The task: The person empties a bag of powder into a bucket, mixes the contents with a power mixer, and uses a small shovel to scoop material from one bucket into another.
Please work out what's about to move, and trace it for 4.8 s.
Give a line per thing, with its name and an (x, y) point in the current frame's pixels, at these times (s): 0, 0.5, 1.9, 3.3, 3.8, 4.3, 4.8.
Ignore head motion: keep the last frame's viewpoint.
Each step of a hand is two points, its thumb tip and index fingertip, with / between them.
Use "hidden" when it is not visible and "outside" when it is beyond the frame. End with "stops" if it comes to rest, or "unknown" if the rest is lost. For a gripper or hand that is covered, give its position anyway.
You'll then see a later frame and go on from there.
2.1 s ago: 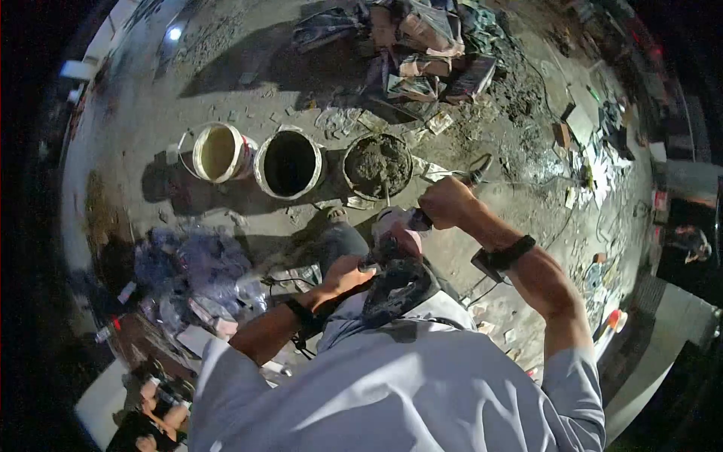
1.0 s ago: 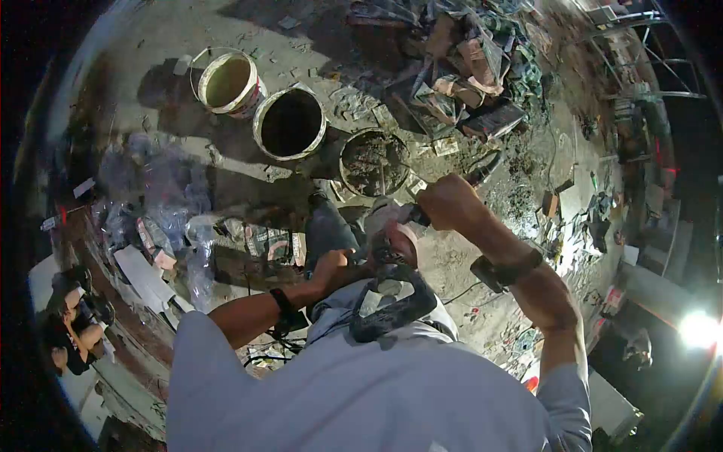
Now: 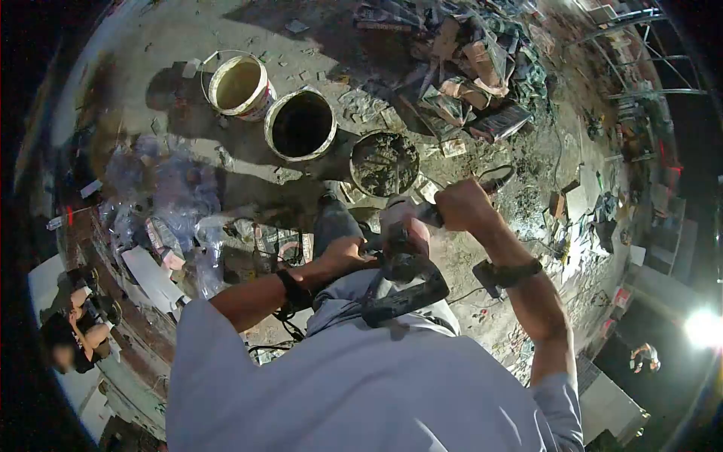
red and gray power mixer: (403, 234) (399, 240) (369, 223) (360, 237) (354, 235) (353, 229) (353, 219)
left hand: (376, 260)/(364, 247) (365, 264)/(356, 254) (316, 232)/(317, 221) (307, 210)/(305, 210) (301, 207)/(299, 206) (296, 200)/(297, 201) (301, 218)/(303, 205)
right hand: (447, 215)/(452, 211) (445, 232)/(449, 229) (420, 236)/(421, 233) (398, 255)/(403, 252) (390, 256)/(396, 251) (392, 249)/(395, 243) (401, 224)/(404, 219)

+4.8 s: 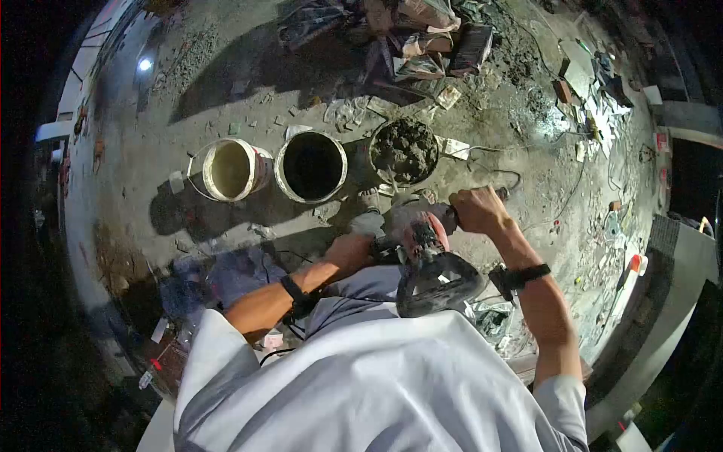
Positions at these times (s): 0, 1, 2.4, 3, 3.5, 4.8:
red and gray power mixer: (421, 232) (420, 197) (425, 194) (422, 201) (417, 212) (407, 227)
left hand: (377, 256)/(371, 244) (408, 239)/(389, 231) (400, 235)/(391, 222) (392, 240)/(390, 224) (385, 247)/(383, 237) (377, 264)/(367, 255)
right hand: (463, 212)/(462, 206) (447, 158)/(445, 154) (464, 164)/(460, 157) (466, 177)/(465, 172) (463, 192)/(463, 186) (451, 210)/(454, 203)

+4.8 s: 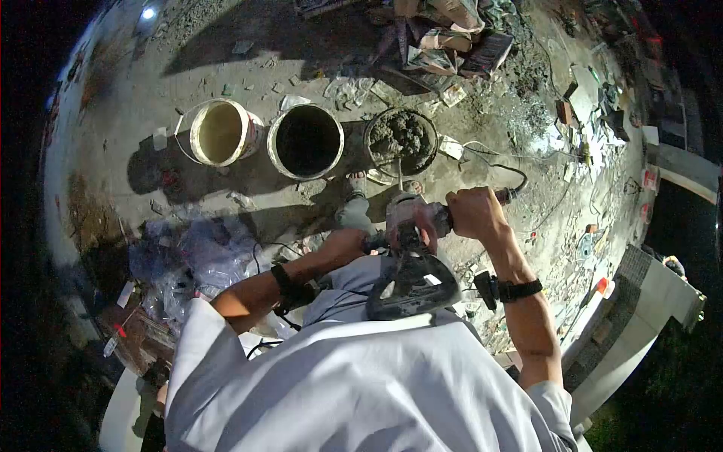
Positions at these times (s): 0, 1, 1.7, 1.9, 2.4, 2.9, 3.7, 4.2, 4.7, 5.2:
red and gray power mixer: (410, 225) (408, 223) (406, 218) (407, 217) (411, 210) (415, 202) (427, 201) (435, 215) (444, 219) (448, 225)
left hand: (372, 256)/(362, 245) (368, 257)/(356, 245) (365, 251)/(360, 242) (370, 250)/(362, 240) (381, 244)/(366, 232) (382, 238)/(376, 224) (389, 237)/(383, 226) (386, 235)/(380, 223) (370, 214)/(369, 211) (383, 217)/(379, 217)
right hand: (458, 215)/(461, 209) (456, 209)/(455, 203) (454, 200)/(453, 194) (453, 198)/(452, 192) (457, 189)/(455, 181) (464, 181)/(461, 175) (475, 186)/(476, 183) (477, 209)/(482, 206) (482, 221)/(488, 218) (486, 228)/(490, 223)

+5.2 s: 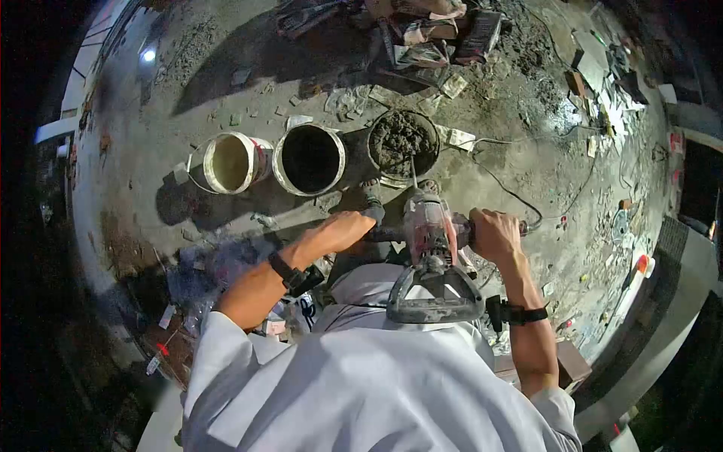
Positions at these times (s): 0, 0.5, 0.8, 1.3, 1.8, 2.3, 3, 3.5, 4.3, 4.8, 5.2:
red and gray power mixer: (429, 231) (427, 238) (427, 239) (427, 235) (442, 224) (445, 231) (434, 240) (435, 234) (440, 234) (426, 235) (417, 209)
left hand: (363, 231)/(360, 231) (352, 245)/(363, 240) (352, 248)/(360, 243) (361, 243)/(361, 242) (388, 244)/(377, 232) (384, 253)/(389, 233) (371, 271)/(379, 249) (373, 245)/(381, 239) (367, 238)/(382, 233) (361, 264)/(364, 249) (370, 256)/(370, 240)
right hand: (473, 229)/(478, 222) (472, 231)/(475, 224) (471, 233)/(473, 225) (473, 227)/(475, 221) (491, 214)/(491, 208) (493, 221)/(492, 215) (479, 226)/(481, 220) (480, 225)/(483, 221) (489, 224)/(489, 218) (470, 220)/(472, 215) (462, 185)/(461, 181)

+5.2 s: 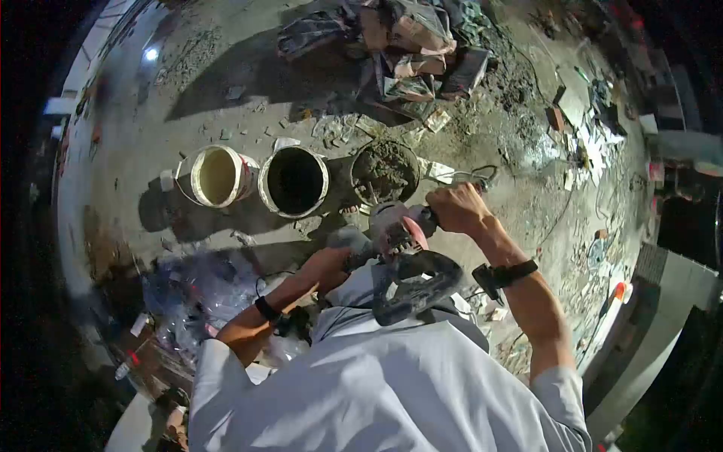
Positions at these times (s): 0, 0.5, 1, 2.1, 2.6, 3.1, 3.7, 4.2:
red and gray power mixer: (396, 231) (409, 222) (425, 219) (432, 248) (395, 271) (385, 262) (397, 276) (401, 279)
left hand: (349, 274)/(350, 259) (379, 271)/(366, 258) (390, 270)/(383, 252) (377, 279)/(380, 262) (316, 269)/(334, 260) (334, 268)/(339, 266) (354, 280)/(354, 279) (364, 290)/(364, 288)
right hand: (440, 208)/(439, 204) (444, 187)/(440, 183) (462, 185)/(456, 178) (476, 233)/(477, 228) (442, 264)/(442, 260) (429, 252)/(429, 247) (424, 270)/(425, 264) (430, 275)/(429, 267)

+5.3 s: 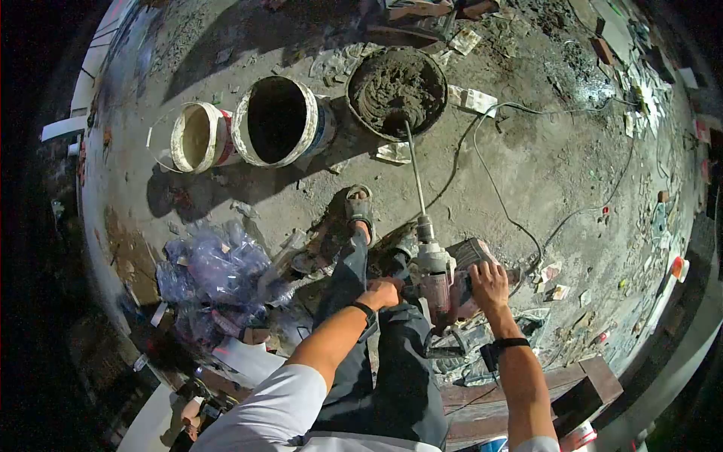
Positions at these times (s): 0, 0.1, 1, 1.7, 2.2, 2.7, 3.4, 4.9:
red and gray power mixer: (437, 279) (439, 279) (440, 278) (438, 281) (437, 279) (442, 279) (459, 306) (470, 270)
left hand: (394, 297)/(395, 291) (398, 296)/(399, 291) (402, 296)/(404, 290) (397, 295)/(394, 290) (402, 294)/(401, 289) (398, 293)/(395, 294) (413, 329)/(415, 318) (421, 308)/(417, 287)
right hand: (477, 280)/(473, 264) (478, 279)/(476, 267) (479, 279)/(476, 265) (476, 282)/(473, 267) (477, 283)/(475, 267) (478, 282)/(476, 266) (507, 294)/(504, 283) (502, 258)/(501, 249)

